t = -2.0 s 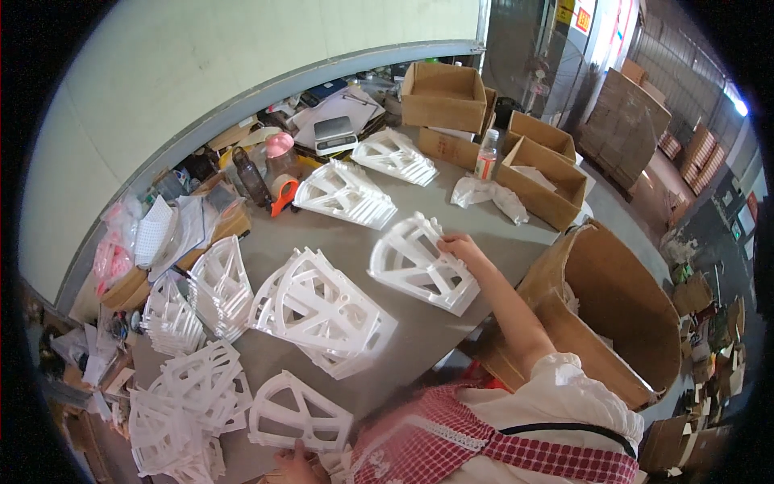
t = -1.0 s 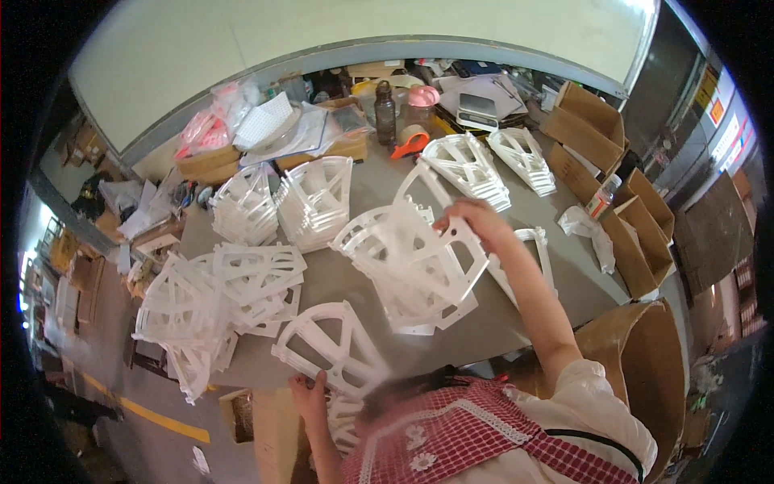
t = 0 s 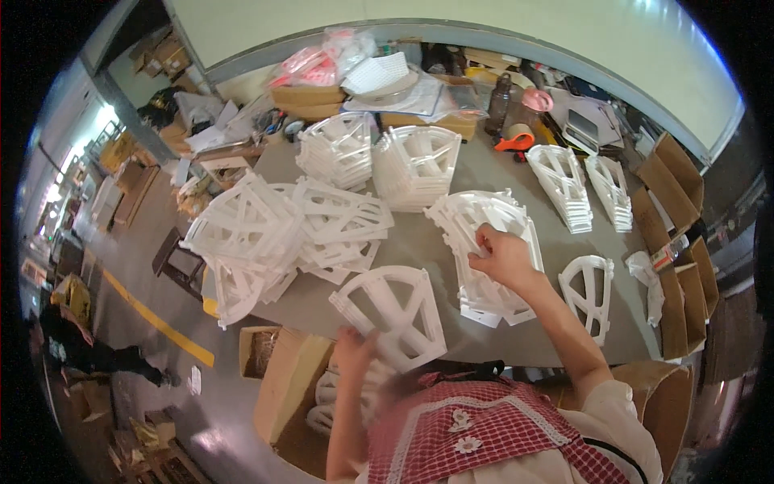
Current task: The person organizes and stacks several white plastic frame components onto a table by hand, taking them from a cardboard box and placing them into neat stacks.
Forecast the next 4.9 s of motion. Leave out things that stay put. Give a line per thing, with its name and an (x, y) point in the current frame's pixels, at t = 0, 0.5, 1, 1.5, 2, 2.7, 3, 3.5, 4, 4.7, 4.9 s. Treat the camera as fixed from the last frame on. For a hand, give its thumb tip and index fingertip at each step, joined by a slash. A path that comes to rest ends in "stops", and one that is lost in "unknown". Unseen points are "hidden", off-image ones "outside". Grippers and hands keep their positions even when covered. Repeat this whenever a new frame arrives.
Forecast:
white fan-shaped plastic frame: (486, 248) (399, 309) hidden hidden hidden hidden hidden hidden hidden hidden hidden
white fan-shaped plastic frame: hidden (486, 249) (484, 246) (592, 246) (582, 292) (588, 297) (588, 297) (588, 297) (588, 297) hidden hidden
white fan-shaped plastic frame: hidden hidden hidden hidden (469, 263) (478, 257) (465, 277) (399, 314) hidden hidden hidden
white fan-shaped plastic frame: hidden hidden hidden hidden hidden hidden hidden (503, 269) (509, 261) (588, 289) (587, 292)
left hand: (376, 331)/(356, 332) (371, 345)/(365, 354) (381, 340)/(358, 343) (366, 337)/(354, 342) (360, 339)/(347, 344) (373, 341)/(355, 343) (379, 339)/(361, 343) (375, 340)/(367, 347) (375, 341)/(354, 339) (377, 330)/(366, 335) (376, 336)/(363, 341)
right hand: (470, 262)/(483, 247) (379, 342)/(377, 326) (461, 262)/(467, 245) (608, 245)/(605, 236) (606, 302)/(608, 294) (457, 266)/(470, 247) (435, 297)/(450, 293) (374, 338)/(383, 333) (475, 288)/(477, 278) (601, 280)/(598, 281) (599, 288)/(598, 289)

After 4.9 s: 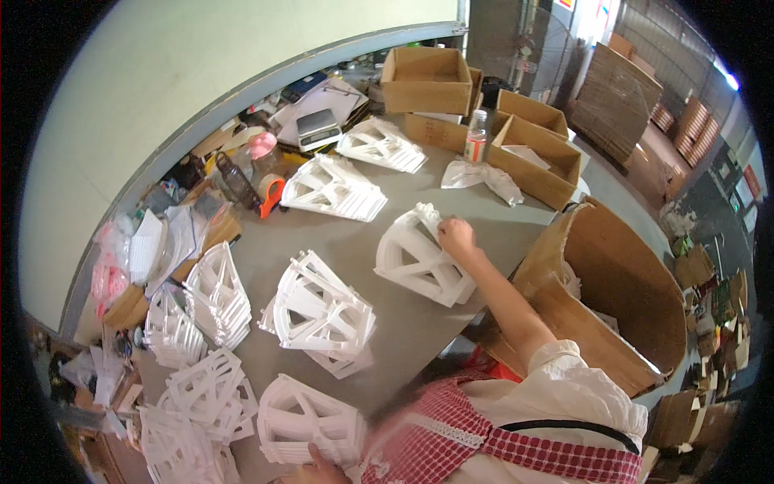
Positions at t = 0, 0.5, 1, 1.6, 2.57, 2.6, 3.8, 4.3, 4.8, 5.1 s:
white fan-shaped plastic frame: (322, 305) (321, 304) (362, 276) (418, 257) stops
white fan-shaped plastic frame: hidden hidden hidden (322, 308) (303, 413) (303, 413) hidden hidden hidden hidden
white fan-shaped plastic frame: hidden hidden hidden hidden (308, 328) (308, 328) (305, 328) (309, 306) (295, 417) (290, 422)
right hand: (440, 232)/(441, 231) (347, 283)/(348, 279) (386, 257)/(380, 243) (426, 239)/(418, 231) (300, 442)/(298, 432) (301, 442)/(299, 432) (304, 335)/(304, 317) (314, 329)/(319, 317) (312, 441)/(305, 432) (291, 408)/(281, 390)

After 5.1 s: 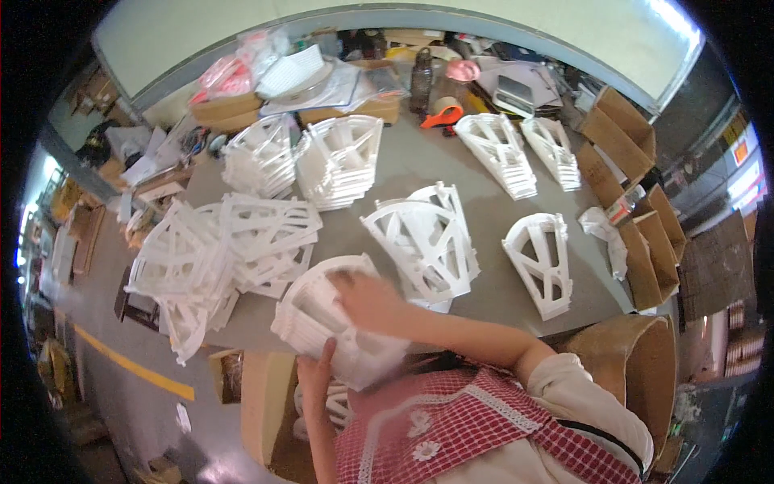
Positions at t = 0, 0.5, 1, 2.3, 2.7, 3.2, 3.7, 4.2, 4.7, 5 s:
white fan-shaped plastic frame: (423, 248) (458, 201) (533, 256) (543, 259) hidden hidden hidden hidden hidden hidden
white fan-shaped plastic frame: hidden hidden (423, 243) (430, 241) (525, 243) (541, 260) stops
white fan-shaped plastic frame: hidden hidden hidden hidden (442, 239) (436, 237) (440, 230) (344, 302) hidden hidden
left hand: (331, 343)/(318, 348) (325, 340)/(320, 346) (328, 329)/(327, 338) (326, 338)/(321, 351) (314, 341)/(309, 347) (323, 342)/(309, 345) (332, 343)/(310, 352) stops
right hand: (344, 299)/(346, 276) (476, 232)/(481, 223) (556, 259)/(555, 256) (463, 273)/(464, 255) (552, 278)/(554, 271) (468, 256)/(473, 249) (457, 223)/(466, 222) (326, 331)/(330, 324) (386, 269)/(392, 260) (402, 264)/(415, 261)

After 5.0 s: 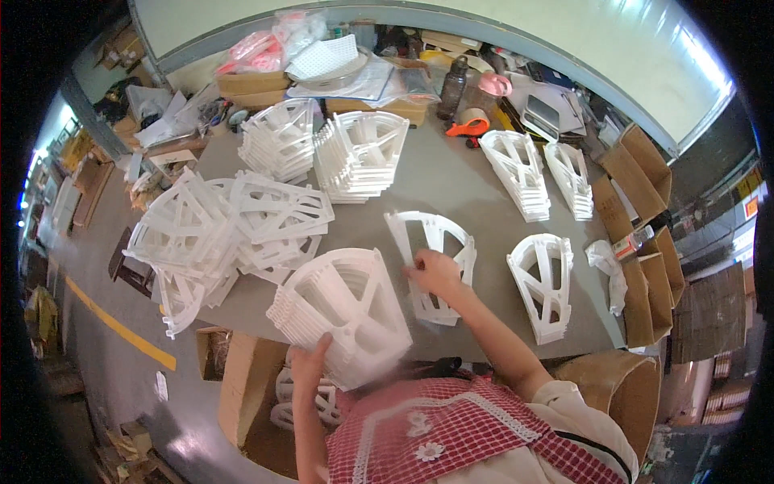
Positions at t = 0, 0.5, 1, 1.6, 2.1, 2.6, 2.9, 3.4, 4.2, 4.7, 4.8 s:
thick stack of white plastic frames: (345, 315) (341, 313) (341, 311) (344, 310) (342, 305) (326, 299) (326, 299) (323, 299) (329, 304) (351, 281) (356, 263)
white fan-shaped plastic frame: (433, 260) (422, 239) (342, 307) hidden hidden hidden hidden hidden hidden hidden hidden
white fan-shaped plastic frame: hidden (425, 275) (425, 275) (428, 262) (480, 208) (543, 276) (548, 278) (550, 280) hidden hidden hidden
short stack of white plastic frames: hidden hidden hidden hidden hidden (551, 281) (551, 281) (544, 281) (539, 285) (570, 268) (579, 268)
left hand: (328, 336)/(308, 343) (329, 335)/(310, 339) (321, 334)/(286, 332) (330, 325)/(281, 318) (323, 324)/(284, 323) (296, 324)/(291, 305) (290, 327)/(293, 307) (287, 328)/(291, 309) (312, 333)/(295, 308) (352, 290)/(328, 266) (361, 285)/(337, 261)
right hand: (407, 268)/(420, 267) (381, 264)/(398, 264) (323, 320)/(332, 305) (401, 276)/(414, 269) (532, 221)/(532, 217) (557, 288)/(556, 287) (561, 294)/(565, 292) (555, 297)/(563, 295) (558, 301)/(568, 297) (589, 280)/(593, 282) (595, 278)/(597, 282)

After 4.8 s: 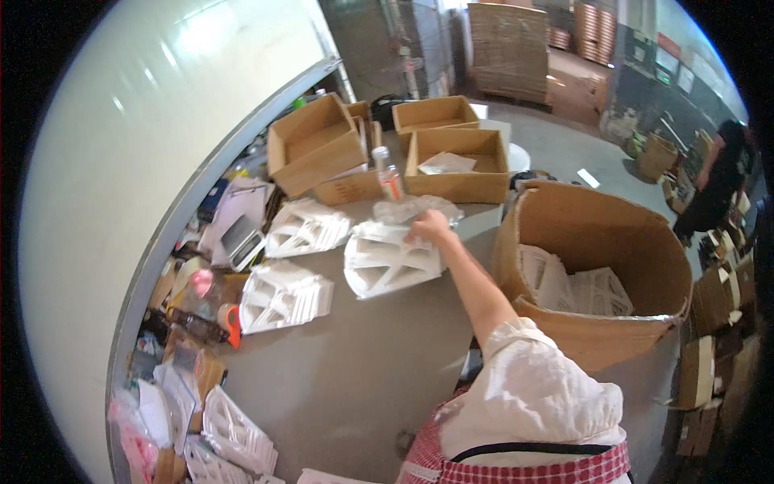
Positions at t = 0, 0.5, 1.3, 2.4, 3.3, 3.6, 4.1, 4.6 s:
thick stack of white plastic frames: (327, 479) outside outside outside (366, 439) (361, 412) (229, 440) (278, 404)
short stack of white plastic frames: (392, 258) (393, 242) stops
left hand: (345, 483)/outside outside outside outside (392, 453)/(380, 474) (380, 439)/(372, 453) (242, 466)/outside (308, 440)/(292, 448)
right hand: (408, 241)/(414, 234) (354, 279)/(344, 269) (357, 456)/(364, 445) (389, 463)/(405, 468) (407, 427)/(406, 433) (416, 411)/(406, 412) (263, 440)/(263, 445) (334, 391)/(338, 390)

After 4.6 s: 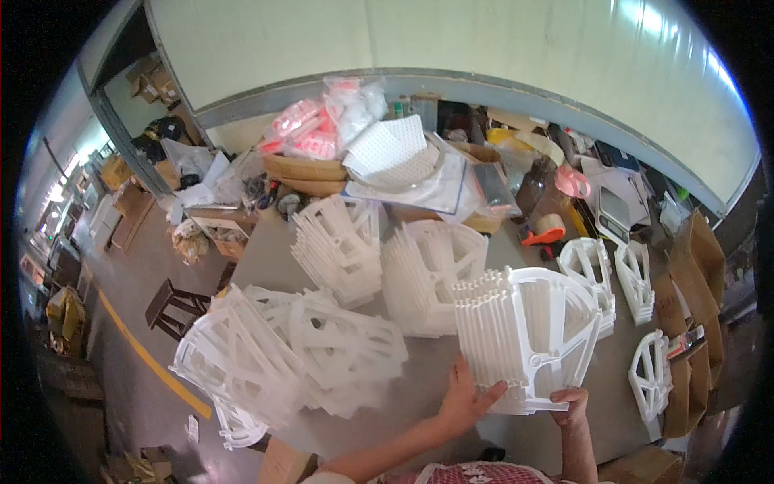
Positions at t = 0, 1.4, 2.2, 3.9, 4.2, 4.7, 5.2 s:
thick stack of white plastic frames: (527, 339) (496, 283) (497, 276) stops
loose bunch of white plastic frames: (239, 357) (239, 357) (243, 361) (460, 424) (463, 419) (459, 422) (471, 420)
left hand: (501, 385)/(460, 355) (396, 339)/(387, 305) (234, 386)/(225, 387) (418, 418)/(407, 411) (441, 428)/(429, 420) (426, 423)/(416, 423) (438, 425)/(431, 417)
right hand: (556, 391)/(558, 394) (506, 314)/(496, 310) (290, 331)/(299, 323) (467, 385)/(456, 366) (464, 408)/(455, 395) (461, 402)/(452, 394) (470, 397)/(461, 394)

